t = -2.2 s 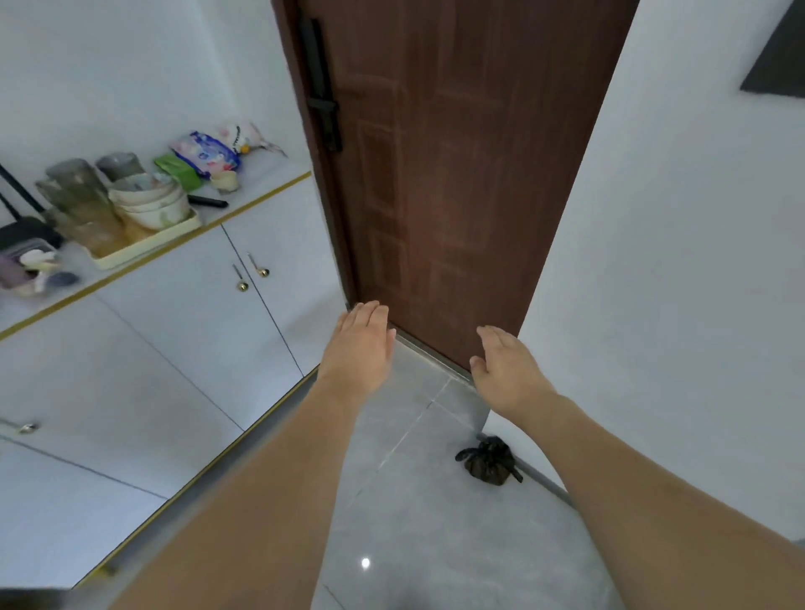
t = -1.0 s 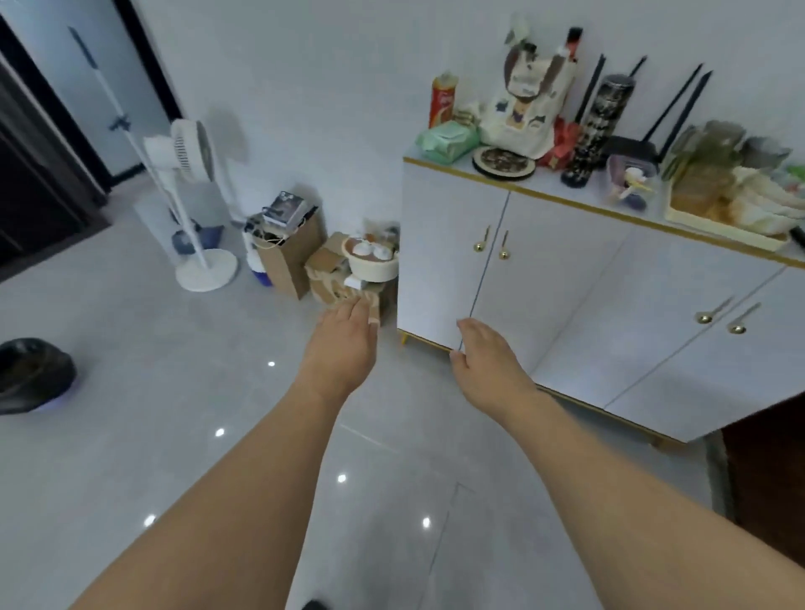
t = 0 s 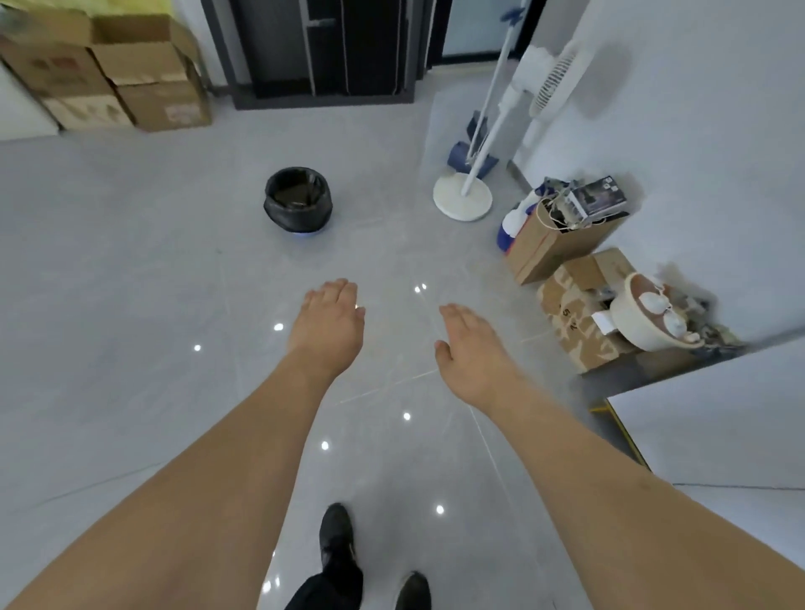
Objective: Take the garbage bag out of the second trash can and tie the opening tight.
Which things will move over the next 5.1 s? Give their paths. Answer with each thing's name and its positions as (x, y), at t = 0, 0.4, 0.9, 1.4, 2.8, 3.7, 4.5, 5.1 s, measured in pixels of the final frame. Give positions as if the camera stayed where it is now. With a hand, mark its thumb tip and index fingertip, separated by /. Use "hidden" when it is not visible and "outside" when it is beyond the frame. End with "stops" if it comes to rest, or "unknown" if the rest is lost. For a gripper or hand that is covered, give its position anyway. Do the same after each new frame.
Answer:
black garbage bag: (298, 200) (298, 200) (298, 200) (298, 200) (302, 201) (297, 189) (295, 169) (319, 159)
left hand: (356, 308)/(348, 285) (316, 219)/(308, 205) (270, 132)/(265, 126) (259, 87)/(256, 88) (273, 194)/(278, 196) (266, 179)/(269, 180) (272, 141)/(275, 141) (309, 119)/(304, 122)
right hand: (440, 336)/(447, 301) (379, 236)/(383, 214) (324, 137)/(329, 125) (303, 85)/(311, 83) (323, 210)/(318, 214) (321, 198)/(321, 200) (330, 165)/(330, 159) (346, 152)/(350, 145)

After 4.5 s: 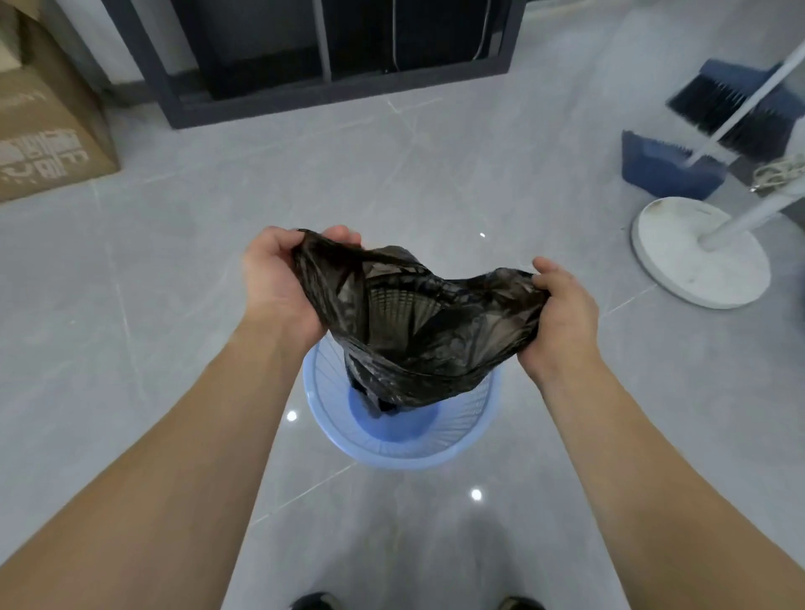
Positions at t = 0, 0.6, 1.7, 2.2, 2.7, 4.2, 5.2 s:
black garbage bag: (415, 325) (574, 308) outside (767, 521) (729, 522) (679, 484) (596, 484)
left hand: (312, 238)/(331, 241) (542, 124)/(542, 148) outside (707, 343)/(691, 336) (718, 493)/(780, 409) (574, 429)/(570, 411) (509, 468)/(505, 439)
right hand: (530, 286)/(531, 265) (695, 258)/(690, 217) outside outside outside (742, 550)/(773, 541) (643, 598)/outside

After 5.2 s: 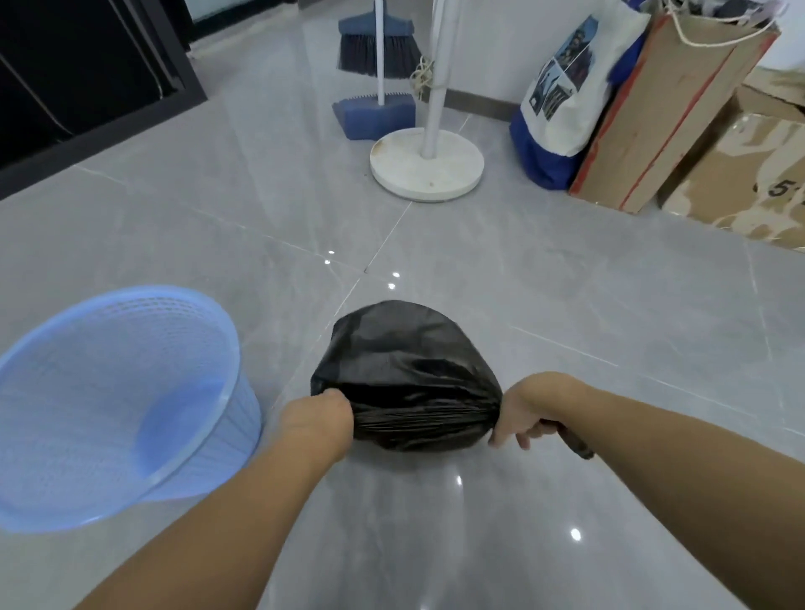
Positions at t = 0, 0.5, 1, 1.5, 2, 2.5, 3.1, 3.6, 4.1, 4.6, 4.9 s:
black garbage bag: (406, 375) (413, 383) (438, 371) (449, 357) (445, 357) (447, 375) (465, 368) (464, 353) (450, 347) (441, 375) (467, 387)
left hand: (334, 418)/(323, 395) (368, 450)/(362, 452) (408, 473)/(403, 465) (414, 359)/(405, 362) (434, 321)/(434, 323) (446, 318)/(443, 326) (429, 318)/(417, 334) (443, 309)/(451, 316) (432, 290)/(435, 295) (444, 299)/(449, 300) (441, 304)/(446, 315)
right hand: (494, 441)/(526, 450) (475, 374)/(460, 382) (490, 351)/(480, 337) (451, 372)/(450, 386) (473, 367)/(447, 349) (458, 382)/(469, 381) (496, 318)/(490, 328) (494, 339)/(461, 336) (464, 342)/(456, 334) (453, 368)/(460, 371) (473, 356)/(485, 362)

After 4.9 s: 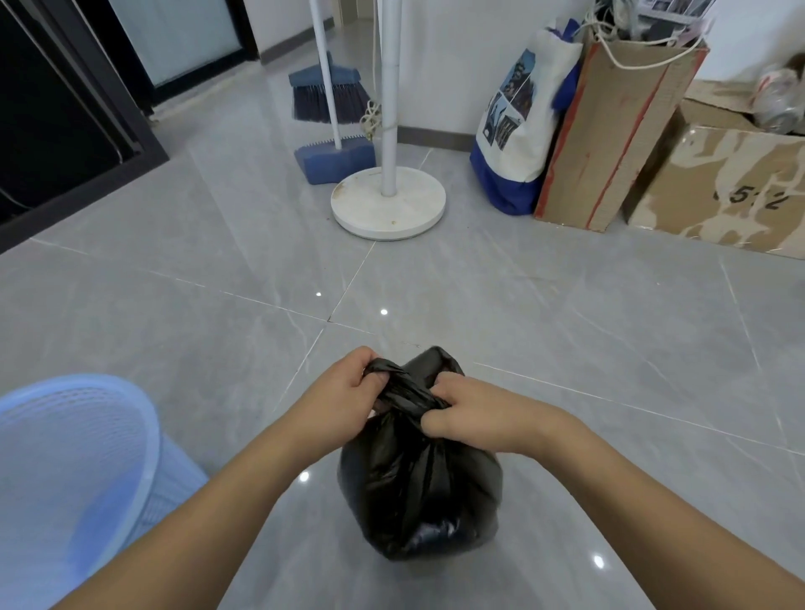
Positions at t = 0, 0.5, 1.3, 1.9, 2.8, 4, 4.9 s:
black garbage bag: (419, 463) (410, 442) (426, 462) (414, 462) (397, 430) (408, 437) (411, 445)
left hand: (386, 368)/(391, 379) (374, 372)/(380, 383) (382, 397)/(402, 382) (374, 399)/(387, 393) (312, 408)/(313, 418) (392, 448)/(381, 456) (372, 423)/(379, 422)
right hand: (420, 427)/(437, 431) (439, 393)/(422, 362) (436, 397)/(434, 396) (436, 398)/(434, 418) (457, 357)/(469, 372) (433, 369)/(426, 387) (417, 421)/(415, 436)

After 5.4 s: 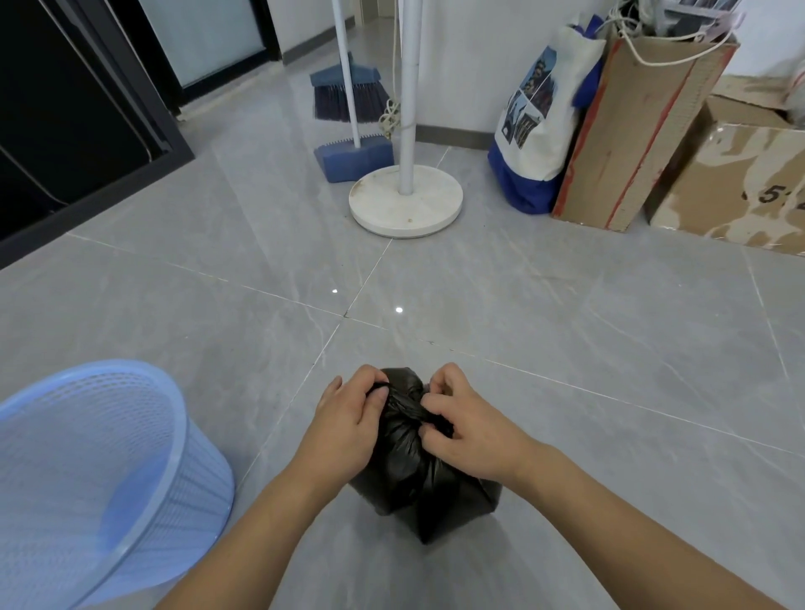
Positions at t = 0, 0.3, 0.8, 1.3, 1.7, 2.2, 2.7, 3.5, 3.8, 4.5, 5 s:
black garbage bag: (415, 463) (415, 462) (423, 468) (429, 486) (443, 491) (443, 482) (439, 483) (442, 498) (437, 499) (436, 497) (427, 479)
left hand: (382, 388)/(394, 392) (380, 384)/(390, 396) (385, 382)/(392, 395) (401, 415)/(391, 390) (409, 433)/(411, 425) (389, 443)/(400, 424) (395, 403)/(401, 430) (400, 425)/(409, 429) (396, 422)/(403, 423) (415, 416)/(404, 432) (399, 402)/(396, 417)
right hand: (421, 424)/(434, 427) (435, 412)/(428, 398) (436, 424)/(427, 418) (433, 412)/(428, 405) (430, 425)/(431, 431) (435, 409)/(424, 396) (435, 416)/(423, 392) (435, 432)/(428, 443) (444, 430)/(431, 445) (441, 413)/(428, 407) (435, 382)/(434, 395)

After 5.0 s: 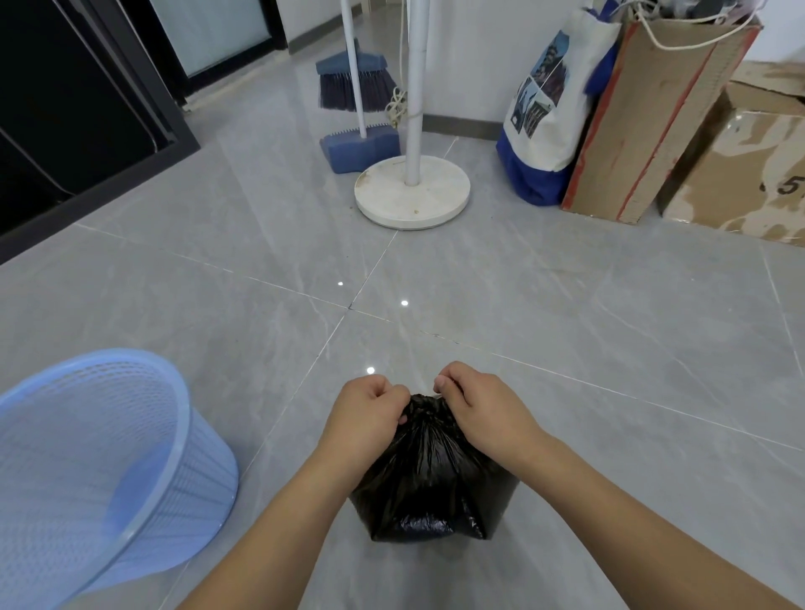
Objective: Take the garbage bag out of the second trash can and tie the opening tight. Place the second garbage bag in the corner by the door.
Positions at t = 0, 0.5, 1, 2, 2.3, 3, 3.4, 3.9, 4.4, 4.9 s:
left hand: (403, 395)/(400, 409) (368, 403)/(356, 423) (375, 427)/(377, 425) unknown
right hand: (440, 375)/(438, 388) (459, 371)/(461, 380) (443, 420)/(440, 412) unknown

